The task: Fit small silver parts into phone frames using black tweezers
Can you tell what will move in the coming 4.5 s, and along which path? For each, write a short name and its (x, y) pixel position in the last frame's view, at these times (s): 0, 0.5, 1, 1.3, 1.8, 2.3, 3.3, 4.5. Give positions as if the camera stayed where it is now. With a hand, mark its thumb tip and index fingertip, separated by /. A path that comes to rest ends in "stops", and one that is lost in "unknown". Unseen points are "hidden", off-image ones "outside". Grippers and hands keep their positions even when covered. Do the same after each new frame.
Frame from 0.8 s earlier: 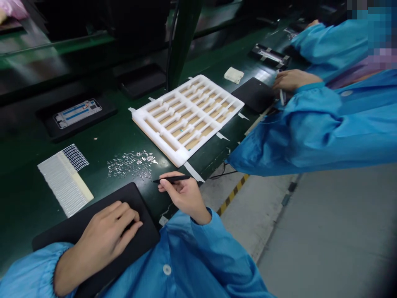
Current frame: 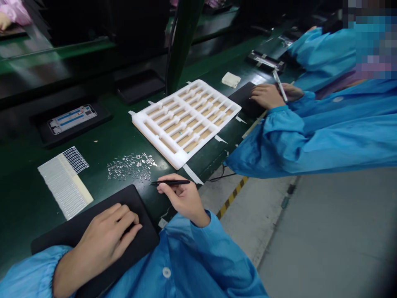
black tweezers: (171, 182) (173, 171) (175, 171) (169, 175) (165, 173) (171, 168) (175, 172) (174, 171)
left hand: (138, 224)/(137, 227) (137, 223)/(137, 227) (137, 221)/(141, 213) (138, 210)/(142, 199) (143, 193)/(146, 181) (143, 191)/(146, 180) (142, 192)/(143, 181) (142, 189)/(153, 176)
right hand: (160, 183)/(158, 181) (163, 170)/(163, 167) (165, 168)/(163, 165) (158, 175)/(156, 175) (152, 177)/(152, 177) (162, 167)/(159, 164) (163, 171)/(162, 167) (161, 171)/(161, 172)

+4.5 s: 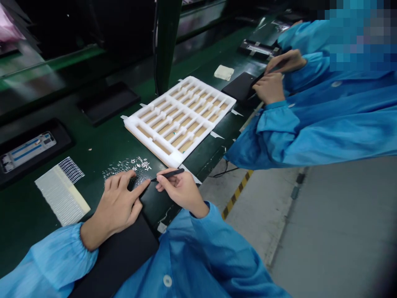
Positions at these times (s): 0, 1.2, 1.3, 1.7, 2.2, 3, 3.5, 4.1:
left hand: (138, 195)/(148, 181) (139, 193)/(146, 177) (139, 193)/(147, 177) (139, 193)/(148, 178) (138, 193)/(144, 175) (140, 191)/(147, 175) stops
right hand: (154, 176)/(156, 176) (155, 174)/(155, 174) (154, 175)/(155, 175) (153, 174)/(155, 175) (152, 171)/(150, 168) (153, 172)/(154, 173) (157, 171)/(155, 169) (158, 176)/(155, 173)

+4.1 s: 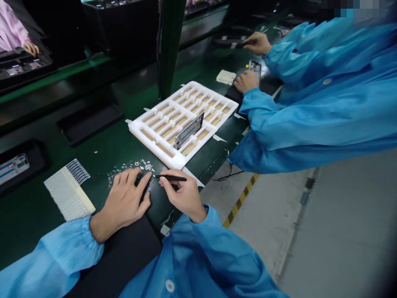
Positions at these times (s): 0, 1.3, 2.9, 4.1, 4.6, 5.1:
black tweezers: (171, 177) (162, 178) (180, 178) (173, 180) (174, 178) (147, 214)
phone frame with blue strips: (189, 131) (189, 131) (199, 125) (113, 215) (116, 214) (113, 240)
left hand: (147, 192)/(150, 175) (138, 185)/(141, 169) (198, 123)/(198, 119) (102, 237)/(116, 213) (101, 241)/(116, 219) (117, 218)/(129, 213)
right hand: (161, 178)/(158, 175) (153, 179)/(150, 177) (161, 178)/(163, 179) (160, 179)/(161, 178) (160, 179)/(162, 177) (133, 220)/(129, 219)

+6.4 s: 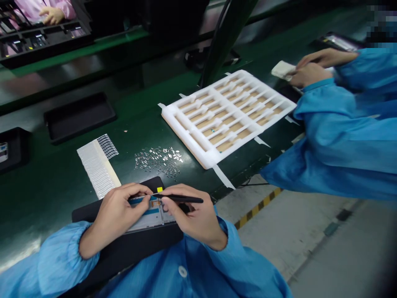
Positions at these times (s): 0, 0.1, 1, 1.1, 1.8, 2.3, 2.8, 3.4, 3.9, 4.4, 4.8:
black tweezers: (180, 198) (178, 200) (176, 201) (179, 200) (170, 216) (171, 205) (172, 195) (225, 191) (215, 180) (207, 173) (201, 166)
phone frame with blue strips: (146, 213) (146, 213) (142, 219) (142, 219) (144, 218) (145, 217) (147, 216) (147, 216) (45, 114) (67, 110) (67, 110)
left hand: (148, 196)/(153, 196) (148, 196)/(153, 196) (116, 162)/(115, 161) (111, 157)/(110, 158) (141, 203)/(143, 199) (134, 212)/(139, 204) (140, 211)/(150, 200) (146, 230)/(148, 209) (61, 120)/(44, 118) unknown
right hand: (165, 198)/(160, 195) (164, 200)/(158, 196) (164, 201)/(158, 199) (167, 200)/(160, 197) (165, 208)/(153, 202) (177, 200)/(158, 195) (168, 197)/(159, 198) (212, 181)/(197, 181) (224, 169)/(200, 176) (194, 170)/(191, 166) (191, 164)/(189, 159)

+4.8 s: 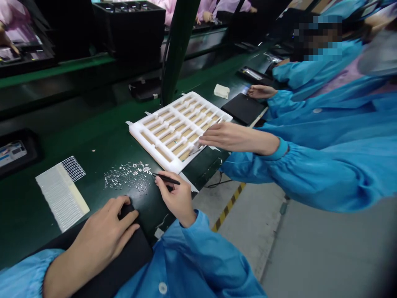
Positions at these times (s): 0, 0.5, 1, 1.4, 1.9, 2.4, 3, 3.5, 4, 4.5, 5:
black tweezers: (166, 179) (169, 182) (168, 183) (169, 182) (152, 184) (169, 177) (164, 176) (165, 179) (150, 183) (163, 176) (163, 174)
left hand: (134, 222)/(137, 213) (141, 203)/(142, 202) (141, 201)/(142, 200) (139, 202)/(137, 190) (132, 209)/(133, 191) (133, 207)/(135, 191) (133, 207)/(135, 189) stops
right hand: (157, 178)/(156, 173) (160, 180)/(158, 178) (159, 181)/(157, 179) (159, 181)/(157, 179) (141, 186)/(141, 188) (156, 177)/(156, 175) (155, 176)/(154, 173) (152, 179)/(151, 177) (139, 186)/(138, 188) (153, 175)/(152, 172) (152, 175)/(151, 172)

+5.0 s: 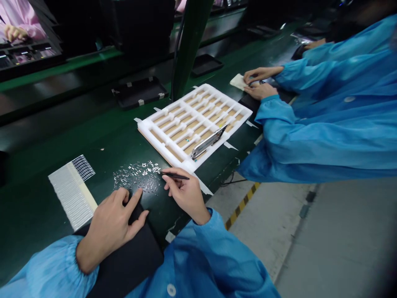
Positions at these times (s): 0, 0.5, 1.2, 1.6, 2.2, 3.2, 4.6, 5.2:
black tweezers: (174, 175) (170, 181) (163, 181) (163, 180) (183, 178) (186, 182) (180, 213) (148, 217)
phone frame with blue strips: (208, 142) (208, 142) (208, 142) (208, 142) (208, 142) (216, 126) (120, 247) (124, 246)
left hand: (144, 209)/(141, 190) (144, 209)/(140, 190) (144, 209)/(139, 190) (144, 209)/(139, 190) (144, 210)/(139, 190) (211, 117)/(213, 112) (116, 229)/(128, 222) (120, 227)/(131, 221)
right hand: (163, 176)/(161, 172) (158, 181)/(157, 179) (153, 181)/(151, 180) (154, 182)/(151, 180) (169, 176)/(168, 174) (173, 181)/(170, 179) (160, 216)/(157, 215) (134, 225)/(133, 224)

